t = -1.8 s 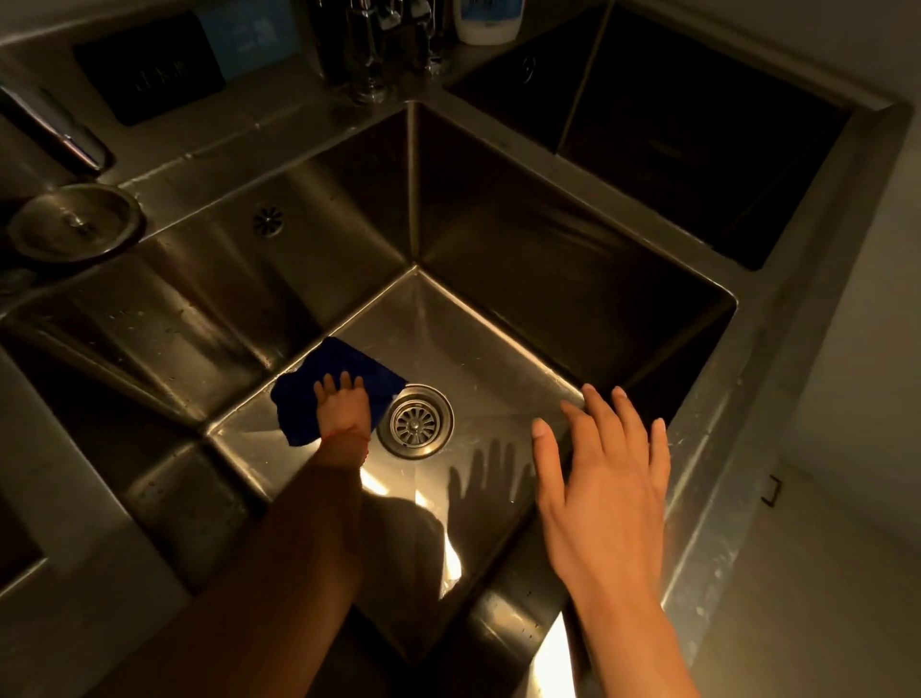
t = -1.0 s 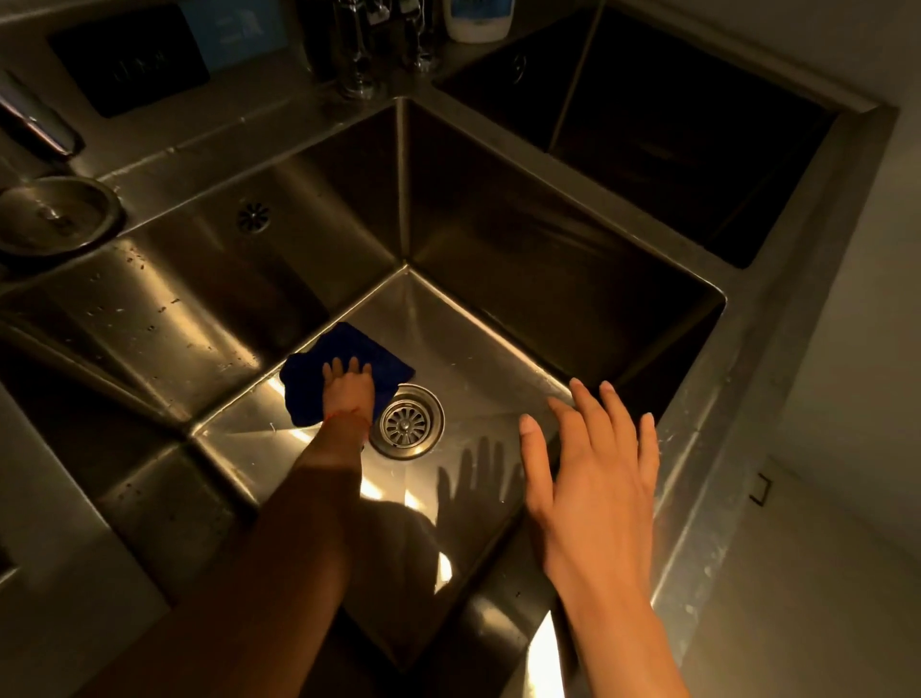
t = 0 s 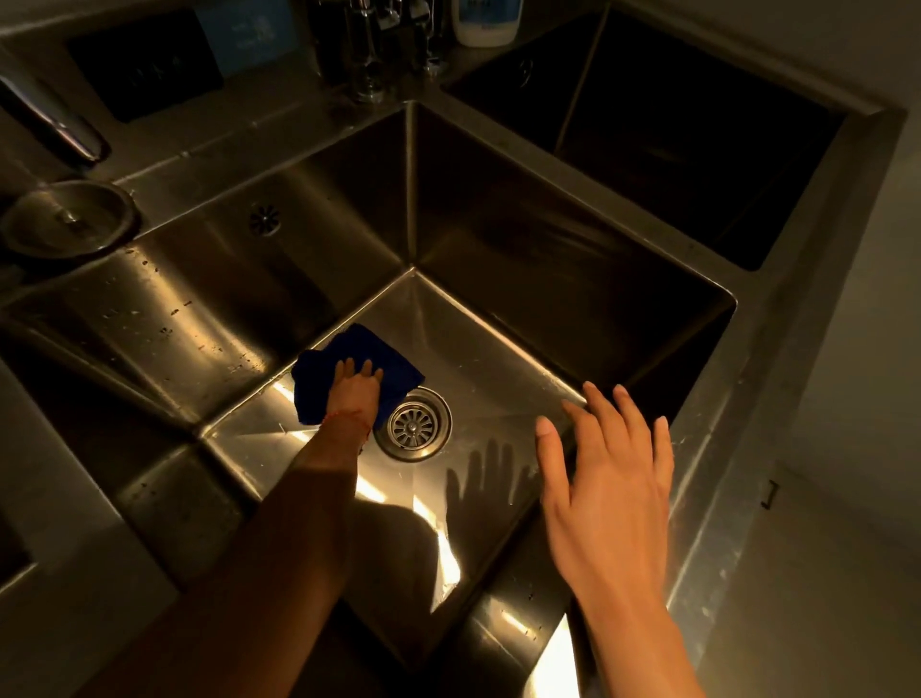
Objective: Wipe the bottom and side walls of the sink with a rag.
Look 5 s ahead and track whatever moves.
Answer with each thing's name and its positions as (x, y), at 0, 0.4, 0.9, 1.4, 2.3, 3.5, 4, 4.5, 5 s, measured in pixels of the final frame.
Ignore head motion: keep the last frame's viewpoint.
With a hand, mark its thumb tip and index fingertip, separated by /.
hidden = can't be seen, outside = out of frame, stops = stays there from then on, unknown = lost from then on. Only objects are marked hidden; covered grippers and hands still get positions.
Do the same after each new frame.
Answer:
dark blue rag: (355, 373) (368, 365) (370, 361) (371, 361) (392, 360) (392, 352) (393, 353) (387, 354) (401, 352)
left hand: (365, 398)/(376, 364) (364, 393)/(394, 364) (394, 375)/(374, 337) (402, 393)/(368, 349) (397, 387)/(407, 351) (403, 374)/(411, 344) (396, 378)/(409, 344) (389, 379)/(400, 344) (398, 380)/(411, 342)

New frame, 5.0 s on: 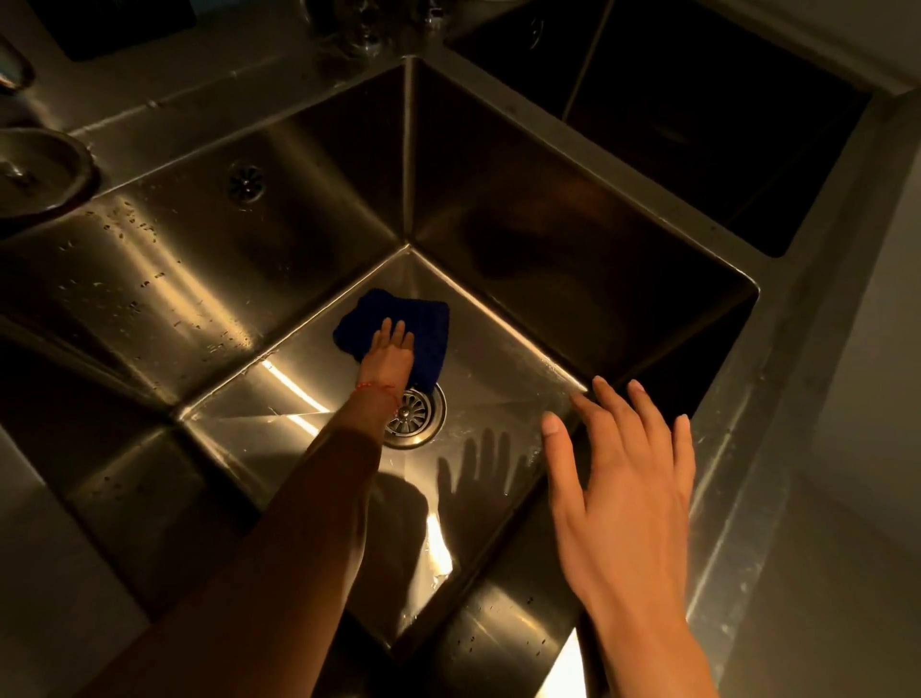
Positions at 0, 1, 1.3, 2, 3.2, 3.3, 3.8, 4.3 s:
dark blue rag: (394, 334) (408, 335) (392, 330) (431, 346) (441, 344) (444, 348) (440, 337) (450, 341)
left hand: (390, 363)/(405, 323) (411, 363)/(424, 325) (393, 360)/(406, 320) (413, 369)/(448, 340) (446, 370)/(446, 337) (449, 373)/(449, 338) (440, 362)/(439, 326) (445, 359)/(448, 329)

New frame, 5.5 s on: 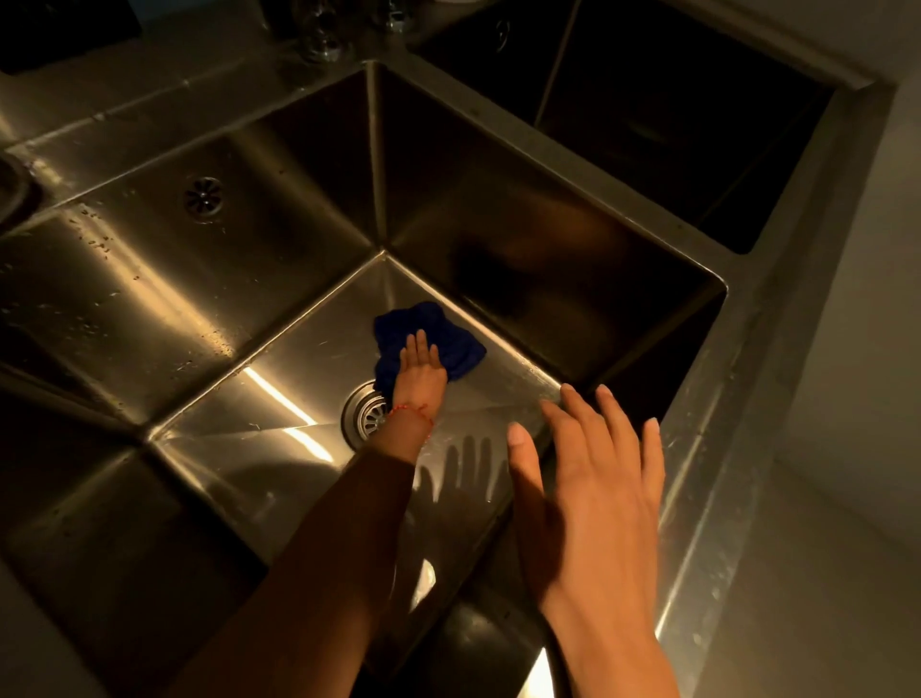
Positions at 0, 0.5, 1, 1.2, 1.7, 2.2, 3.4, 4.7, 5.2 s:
dark blue rag: (424, 347) (426, 346) (432, 345) (443, 358) (447, 361) (437, 351) (441, 358) (466, 395) (465, 396)
left hand: (424, 366)/(427, 335) (422, 366)/(428, 334) (426, 367)/(435, 333) (435, 378)/(446, 345) (439, 381)/(450, 348) (431, 372)/(441, 340) (434, 378)/(447, 346) (449, 413)/(461, 375) (451, 420)/(461, 383)

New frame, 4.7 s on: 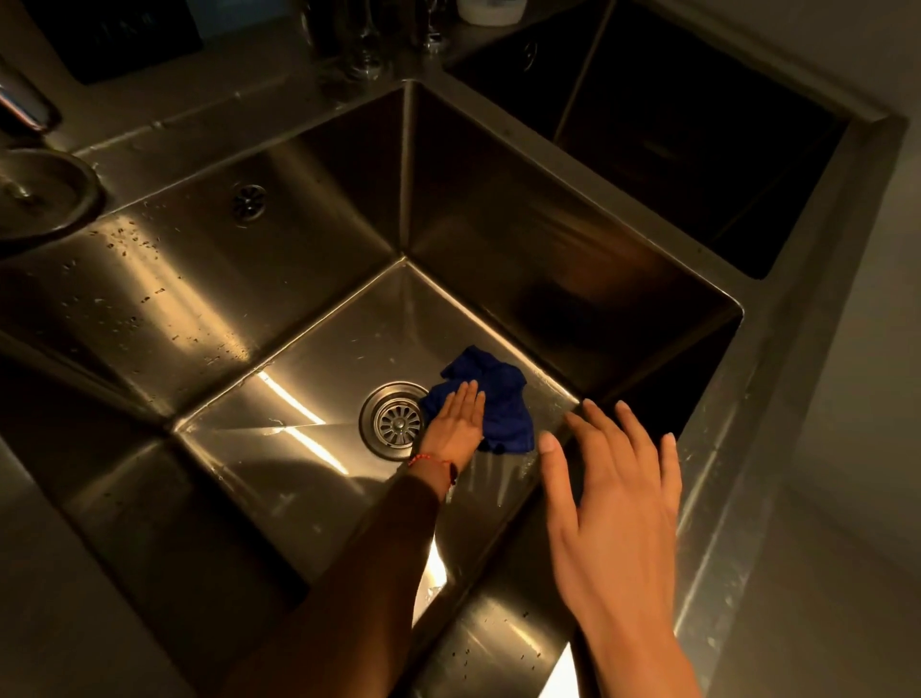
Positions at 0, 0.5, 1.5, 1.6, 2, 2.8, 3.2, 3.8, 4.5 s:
dark blue rag: (481, 402) (479, 403) (482, 398) (479, 402) (481, 398) (483, 401) (485, 407) (487, 424) (478, 443)
left hand: (463, 418)/(476, 382) (465, 425)/(476, 390) (464, 415)/(479, 382) (461, 420)/(476, 387) (461, 419)/(477, 383) (463, 421)/(480, 386) (463, 422)/(486, 390) (468, 436)/(486, 395) (455, 454)/(473, 415)
right hand: (546, 434)/(556, 412) (548, 435)/(560, 410) (551, 431)/(570, 404) (558, 433)/(574, 405) (581, 432)/(585, 406) (569, 430)/(580, 408) stops

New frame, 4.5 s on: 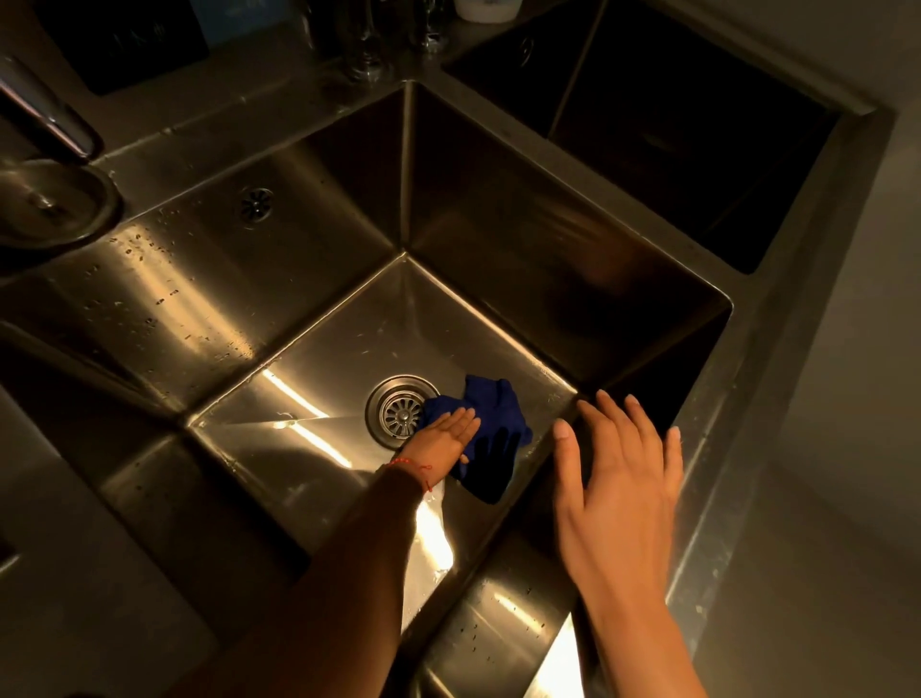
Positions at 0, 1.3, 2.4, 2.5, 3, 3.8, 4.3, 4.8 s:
dark blue rag: (481, 433) (480, 439) (473, 455) (477, 447) (473, 456) (467, 464) (484, 442) (462, 446)
left hand: (458, 444)/(475, 406) (457, 443)/(477, 409) (445, 452)/(473, 422) (451, 440)/(477, 412) (448, 454)/(474, 422) (443, 467)/(462, 433) (463, 448)/(478, 409) (449, 458)/(454, 426)

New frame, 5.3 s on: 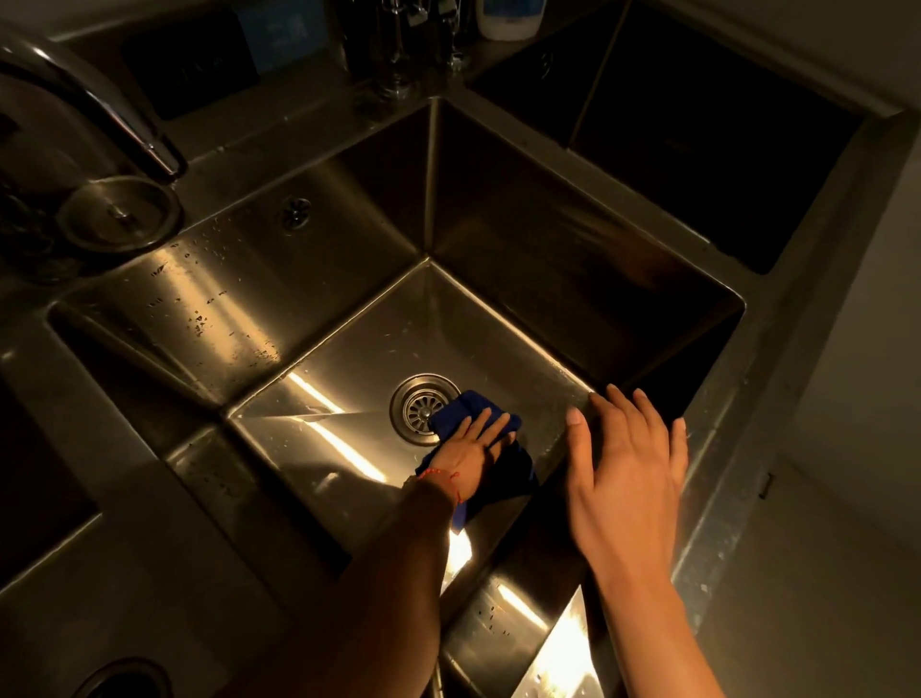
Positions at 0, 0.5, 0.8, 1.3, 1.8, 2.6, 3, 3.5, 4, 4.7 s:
dark blue rag: (475, 453) (458, 460) (440, 466) (436, 468) (431, 464) (433, 465) (416, 469) (434, 473) (433, 475) (422, 475)
left hand: (486, 453)/(509, 419) (458, 462)/(462, 421) (464, 497)/(463, 484) (460, 492)/(459, 488) (454, 474)/(447, 443) (453, 469)/(447, 438) (434, 479)/(423, 443) (448, 475)/(443, 445) (454, 483)/(448, 451) (451, 478)/(440, 449)

